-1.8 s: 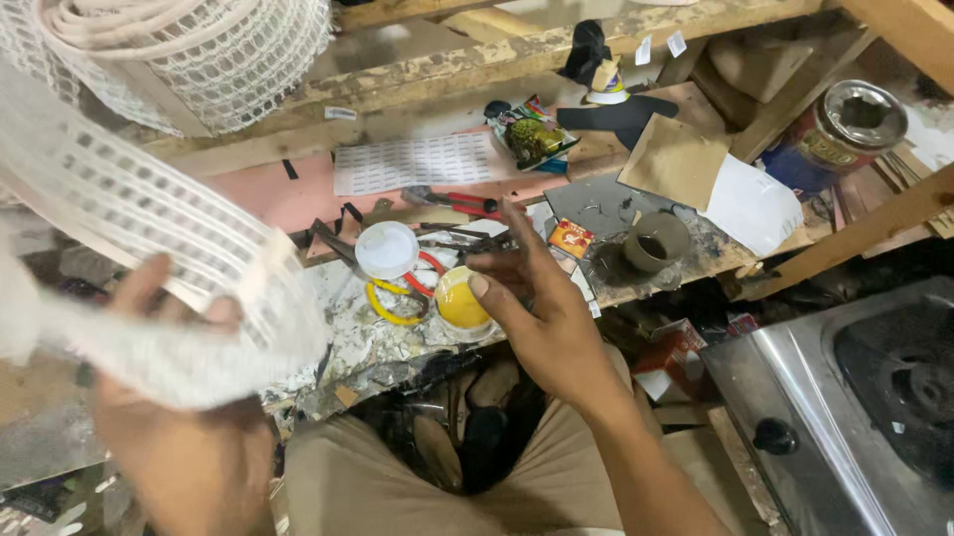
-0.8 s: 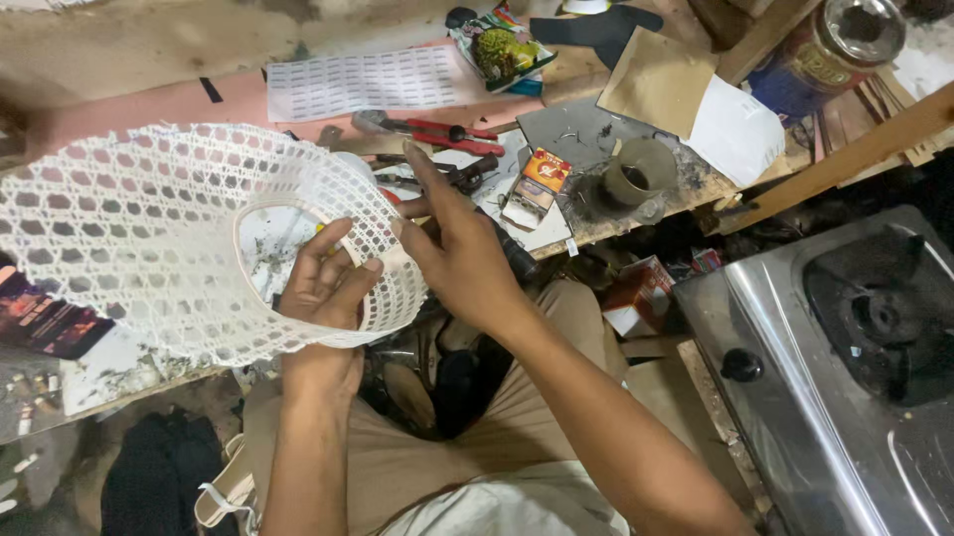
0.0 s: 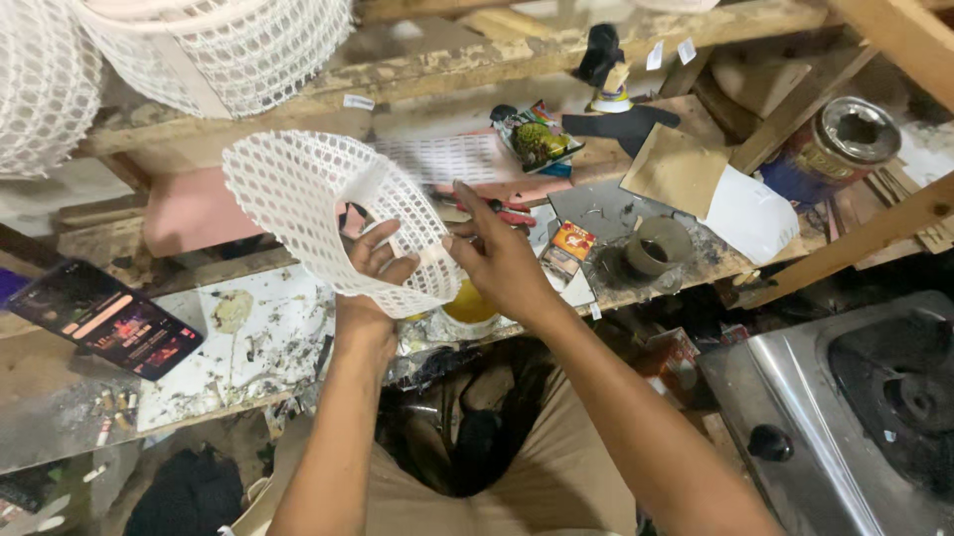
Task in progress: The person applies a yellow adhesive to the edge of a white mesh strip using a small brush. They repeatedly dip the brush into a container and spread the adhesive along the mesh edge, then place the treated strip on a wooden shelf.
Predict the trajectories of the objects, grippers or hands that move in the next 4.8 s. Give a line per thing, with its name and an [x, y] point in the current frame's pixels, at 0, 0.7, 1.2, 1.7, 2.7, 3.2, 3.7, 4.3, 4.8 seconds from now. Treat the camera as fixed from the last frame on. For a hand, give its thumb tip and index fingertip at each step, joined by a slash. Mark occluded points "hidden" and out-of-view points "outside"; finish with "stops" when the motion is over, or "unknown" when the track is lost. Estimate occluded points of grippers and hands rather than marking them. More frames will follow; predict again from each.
white mesh strip loop: [320, 216] [292, 369] [296, 426] [327, 398] [405, 371] [435, 368] [416, 356] [383, 362] [328, 379]
left hand: [416, 262]/[397, 226] [421, 341]/[399, 297] [436, 388]/[411, 346] [430, 377]/[398, 338] [429, 332]/[409, 300] [436, 338]/[420, 297] [435, 337]/[422, 298] [428, 333]/[415, 296] [404, 319]/[373, 278]
right hand: [447, 246]/[459, 186] [462, 334]/[474, 265] [472, 375]/[484, 307] [469, 325]/[471, 290] [504, 334]/[488, 297] [506, 333]/[470, 303] [514, 339]/[473, 316] [509, 335]/[471, 312] [496, 343]/[457, 327]

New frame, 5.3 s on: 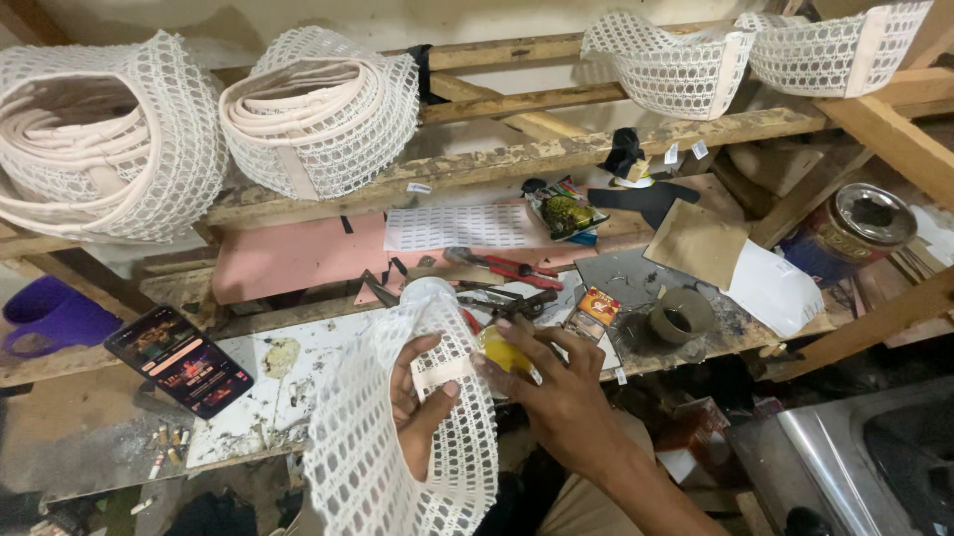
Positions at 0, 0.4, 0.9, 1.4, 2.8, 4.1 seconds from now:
white mesh strip loop: [376, 432] [303, 382] [419, 441] [428, 431] [438, 420] [433, 423]
left hand: [455, 386]/[433, 338] [402, 350]/[367, 316] [426, 363]/[398, 322] [431, 383]/[419, 349] [453, 385]/[427, 327] [444, 365]/[392, 302]
right hand: [527, 386]/[482, 362] [511, 379]/[504, 337] [480, 367]/[494, 357] [504, 356]/[511, 347] [516, 389]/[477, 370] [525, 386]/[479, 378]

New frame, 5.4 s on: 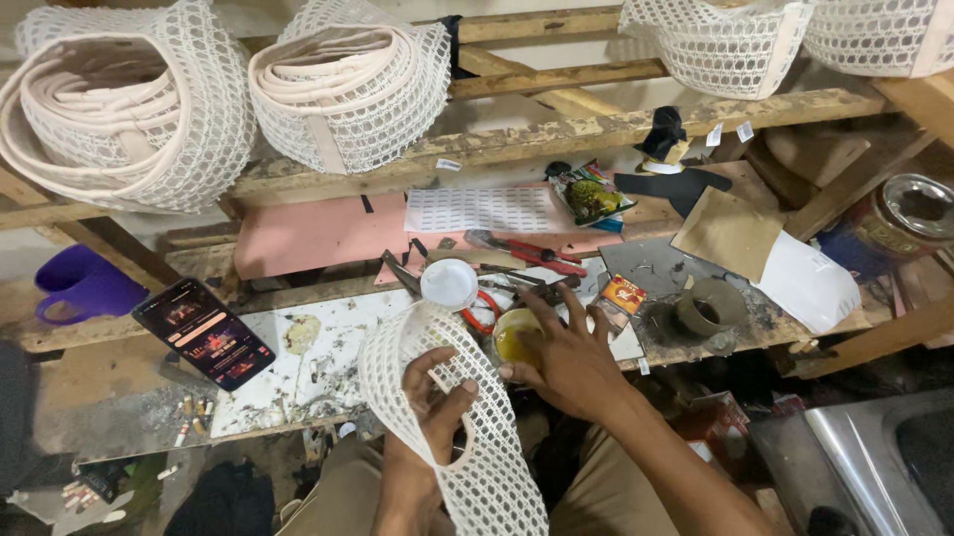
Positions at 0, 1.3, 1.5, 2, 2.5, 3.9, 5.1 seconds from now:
white mesh strip loop: [470, 439] [467, 444] [475, 436] [466, 433] [455, 427] [454, 426] [473, 437]
left hand: [469, 392]/[449, 355] [477, 381]/[460, 327] [480, 383]/[464, 327] [465, 361]/[444, 343] [447, 384]/[455, 365] [447, 359]/[456, 339] [471, 418]/[490, 408]
right hand: [510, 372]/[516, 336] [547, 369]/[511, 350] [543, 359]/[501, 343] [512, 388]/[526, 321] [519, 343]/[531, 334] [539, 369]/[502, 356] [532, 384]/[513, 366]

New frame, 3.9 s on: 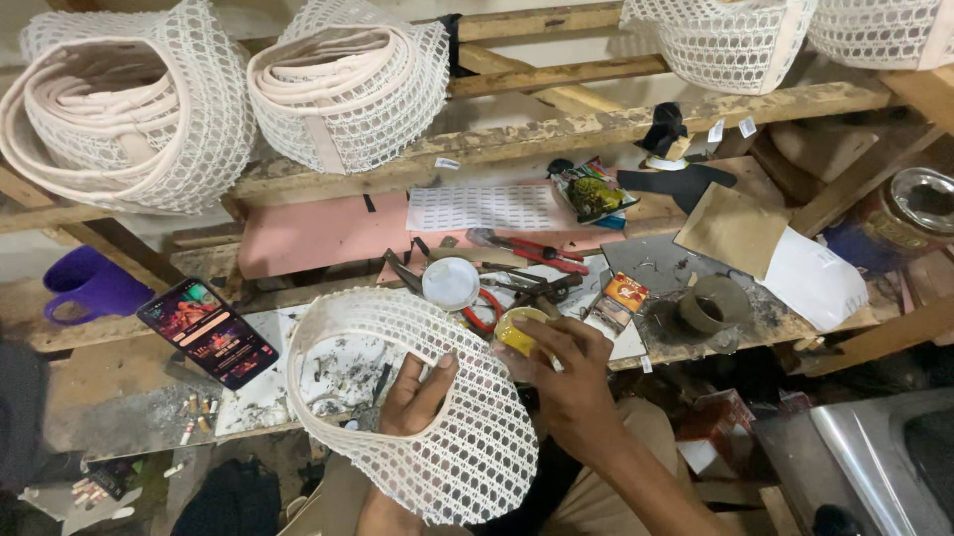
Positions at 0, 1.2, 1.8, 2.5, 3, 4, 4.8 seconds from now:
white mesh strip loop: [455, 424] [474, 435] [466, 437] [444, 417] [408, 385] [422, 376] [424, 369]
left hand: [447, 357]/[457, 338] [472, 416]/[491, 406] [464, 407]/[487, 395] [439, 378]/[456, 368] [456, 384]/[467, 366] [463, 378]/[481, 354] [462, 356]/[472, 341]
right hand: [540, 368]/[502, 354] [533, 382]/[513, 364] [558, 381]/[526, 375] [558, 362]/[513, 346] [525, 345]/[528, 334] [555, 365]/[516, 333] [502, 382]/[524, 302]

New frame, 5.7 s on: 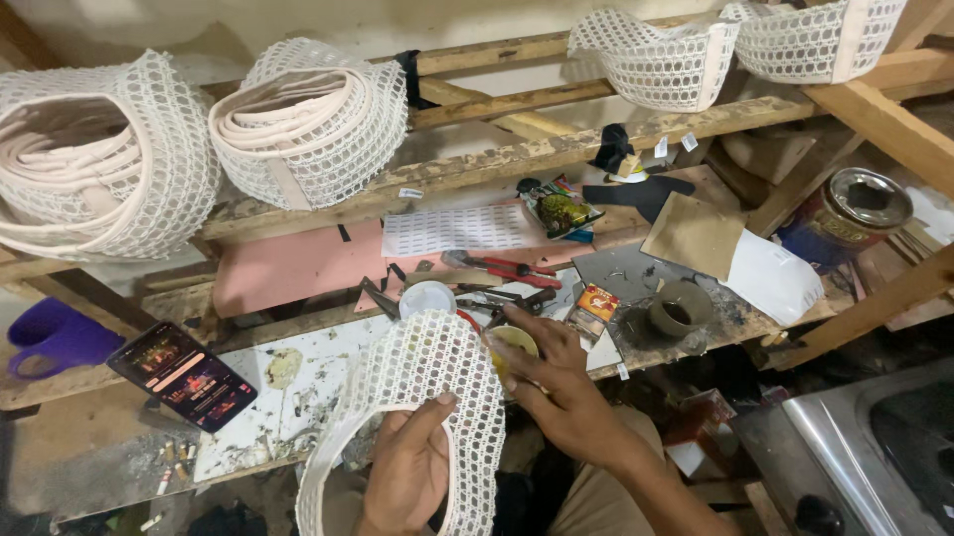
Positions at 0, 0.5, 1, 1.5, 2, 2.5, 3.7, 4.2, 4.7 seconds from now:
white mesh strip loop: [417, 384] [395, 386] [389, 379] [412, 368] [377, 360] [391, 355] [401, 366] [412, 362] [406, 359]
left hand: [443, 398]/[452, 394] [425, 402]/[434, 377] [419, 385]/[424, 368] [436, 372]/[443, 362] [430, 378]/[428, 353] [443, 368]/[447, 354] [455, 388]/[462, 389] [456, 371]/[464, 367] [447, 386]/[453, 378]
right hand: [518, 387]/[495, 346] [513, 398]/[480, 373] [519, 391]/[497, 356] [505, 370]/[508, 321] [497, 362]/[505, 349] [514, 374]/[518, 365] [534, 379]/[503, 339] [497, 426]/[510, 343] [526, 395]/[491, 365]

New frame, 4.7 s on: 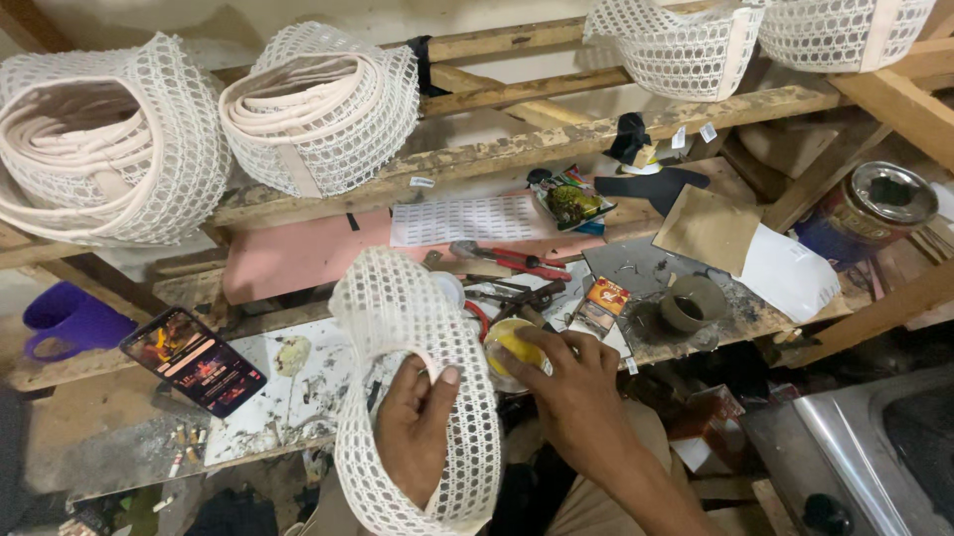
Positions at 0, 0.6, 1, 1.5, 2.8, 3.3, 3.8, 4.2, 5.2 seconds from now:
white mesh strip loop: [414, 350] [403, 352] [420, 344] [401, 338] [419, 352] [383, 356] [378, 361] [379, 352] [547, 56]
left hand: [455, 378]/[461, 370] [447, 379]/[444, 407] [468, 377]/[476, 390] [444, 358]/[445, 377] [462, 366]/[478, 358] [441, 361]/[459, 343] [428, 359]/[438, 347] [443, 370]/[459, 355] [500, 309]/[497, 276]
right hand: [534, 388]/[499, 358] [525, 358]/[516, 355] [532, 391]/[502, 344] [545, 414]/[501, 391] [537, 386]/[505, 345] [545, 411]/[505, 397] [532, 424]/[497, 433] [535, 418]/[494, 398] [571, 122]/[704, 43]

